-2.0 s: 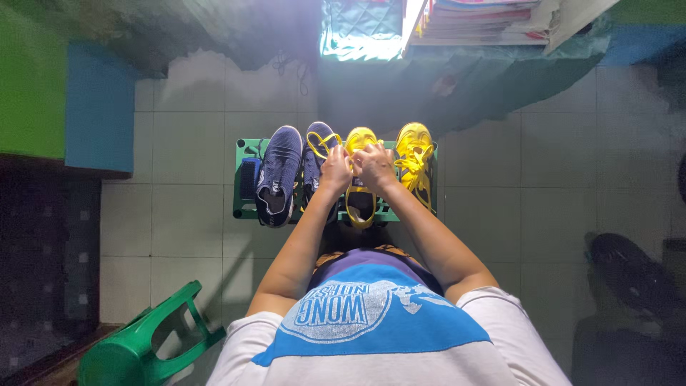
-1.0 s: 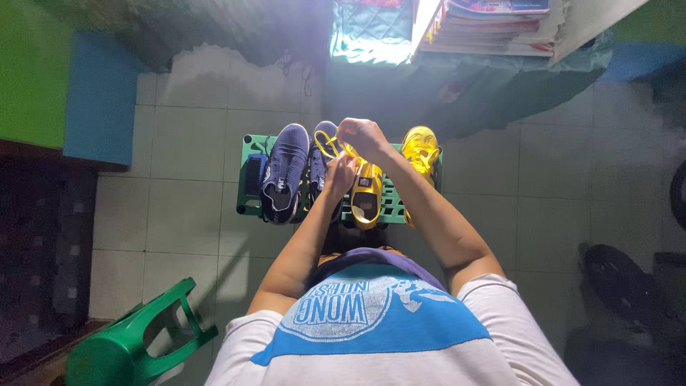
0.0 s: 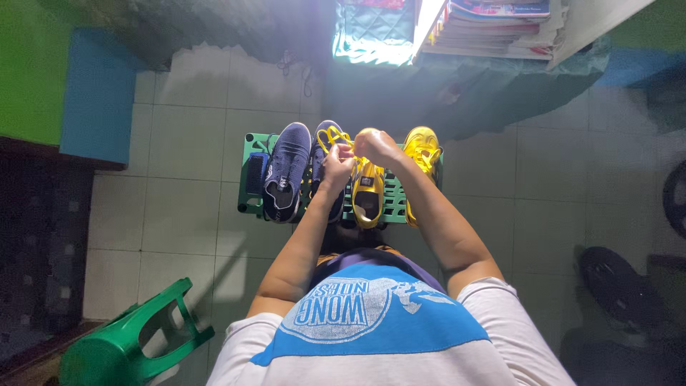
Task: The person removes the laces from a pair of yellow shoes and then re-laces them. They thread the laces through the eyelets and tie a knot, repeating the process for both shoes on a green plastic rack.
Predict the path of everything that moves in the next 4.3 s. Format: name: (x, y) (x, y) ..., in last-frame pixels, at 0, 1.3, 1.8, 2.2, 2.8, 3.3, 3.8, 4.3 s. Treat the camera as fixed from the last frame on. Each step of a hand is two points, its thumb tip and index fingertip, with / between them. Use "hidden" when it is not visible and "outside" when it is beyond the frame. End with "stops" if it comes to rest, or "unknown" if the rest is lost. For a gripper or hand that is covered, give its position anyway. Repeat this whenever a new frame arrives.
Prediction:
left hand: (351, 156)/(349, 148) (353, 149)/(354, 152) (347, 147)/(350, 146) (358, 158)/(354, 151) (357, 161)/(359, 156) (353, 161)/(356, 162) (349, 152)/(351, 150) (348, 158)/(350, 156)
right hand: (359, 151)/(357, 150) (359, 141)/(351, 140) (360, 153)/(360, 154) (362, 149)/(358, 150) (350, 141)/(344, 142) (358, 140)/(352, 139) (363, 157)/(362, 157) (360, 152)/(357, 153)

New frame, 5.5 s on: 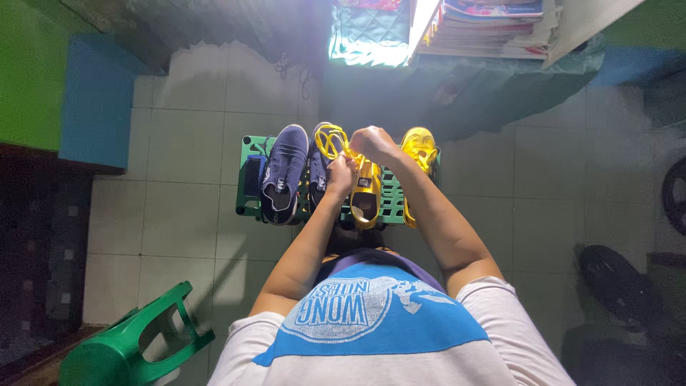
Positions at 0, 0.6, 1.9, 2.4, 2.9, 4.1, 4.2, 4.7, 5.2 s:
left hand: (353, 161)/(352, 161) (351, 155)/(348, 156) (361, 162)/(357, 161) (355, 157)/(353, 156) (353, 155)/(351, 154) (353, 155)/(350, 154) (352, 156)/(351, 156) (351, 153)/(351, 149) (323, 133)/(325, 130)
right hand: (355, 146)/(352, 145) (366, 157)/(361, 158) (373, 153)/(374, 138) (372, 163)/(383, 136) (376, 162)/(385, 138) (377, 162)/(385, 137) (378, 161)/(385, 136) (377, 164)/(374, 146) (367, 158)/(365, 151)

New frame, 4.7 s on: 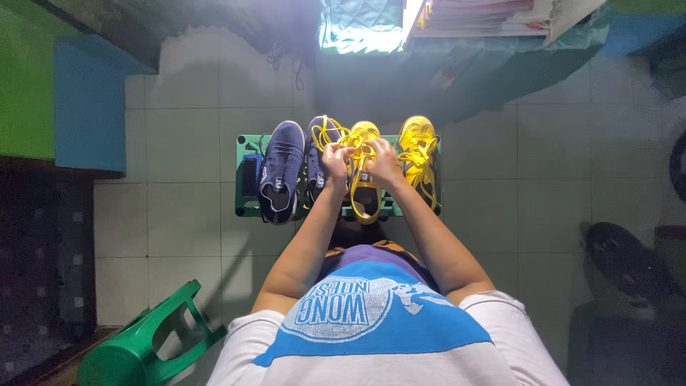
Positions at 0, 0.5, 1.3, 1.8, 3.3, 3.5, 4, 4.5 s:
yellow shoelace: (342, 139) (337, 147) (323, 152) (320, 160) (351, 138) (356, 148) (334, 147) (335, 146)
left hand: (343, 150)/(343, 146) (312, 133)/(314, 129) (267, 127)/(260, 120) (279, 148)/(277, 147) (318, 132)/(318, 129) (333, 134)/(331, 126) (378, 149)/(378, 150) (377, 157)/(376, 157)
right hand: (370, 161)/(367, 142) (360, 156)/(358, 148) (361, 157)/(360, 155) (350, 157)/(345, 151) (391, 137)/(385, 132) (391, 136)/(384, 132) (385, 145)/(389, 137) (380, 169)/(388, 157)

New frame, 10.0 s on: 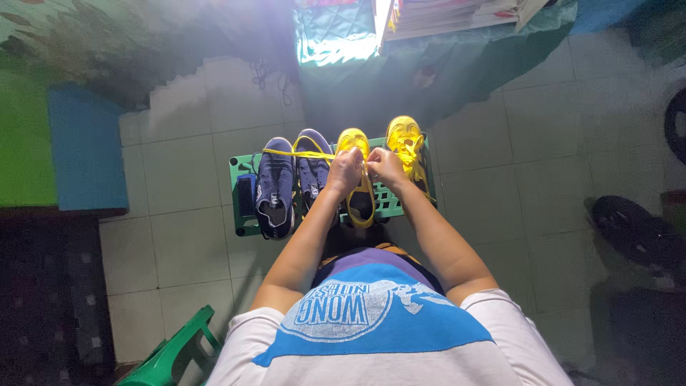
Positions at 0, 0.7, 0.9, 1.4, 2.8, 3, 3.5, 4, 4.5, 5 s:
yellow shoelace: (323, 157) (348, 161) (348, 161) (342, 160) (347, 160) stops
left hand: (360, 162)/(359, 159) (350, 167)/(339, 159) (351, 173)/(337, 162) (348, 174)/(335, 160) (349, 172)/(333, 156) (349, 172)/(334, 158) (351, 172)/(333, 162) (336, 165)/(336, 160) (336, 166)/(335, 161) (342, 170)/(339, 173)
right hand: (366, 164)/(368, 164) (391, 131)/(393, 130) (382, 132)/(386, 131) (360, 158)/(365, 159) (366, 158)/(364, 157) (373, 147)/(373, 145) (389, 122)/(389, 113) (363, 164)/(362, 161) (381, 142)/(380, 138) (370, 152)/(374, 152)

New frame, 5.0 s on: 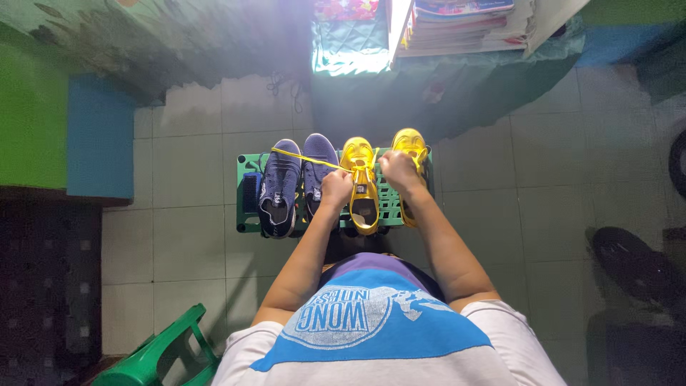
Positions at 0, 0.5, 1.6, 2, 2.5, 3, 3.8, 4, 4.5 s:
yellow shoelace: (360, 166) (359, 163) (359, 164) (361, 164) (361, 158) (362, 155) (363, 151) (364, 152) (355, 160)
left hand: (350, 174)/(347, 177) (356, 169)/(351, 168) (343, 161)/(343, 161) (348, 157)/(338, 160) (364, 159)/(362, 151) (352, 155)/(350, 152) (351, 152)/(349, 150) (348, 154)/(346, 152) (355, 157)/(353, 155)
right hand: (380, 158)/(384, 159) (369, 167)/(373, 167) (376, 162)/(378, 162) (372, 159)/(373, 154) (367, 155)/(367, 149) (379, 143)/(377, 138) (395, 127)/(393, 130) (398, 128)/(399, 126) (367, 155)/(362, 150)

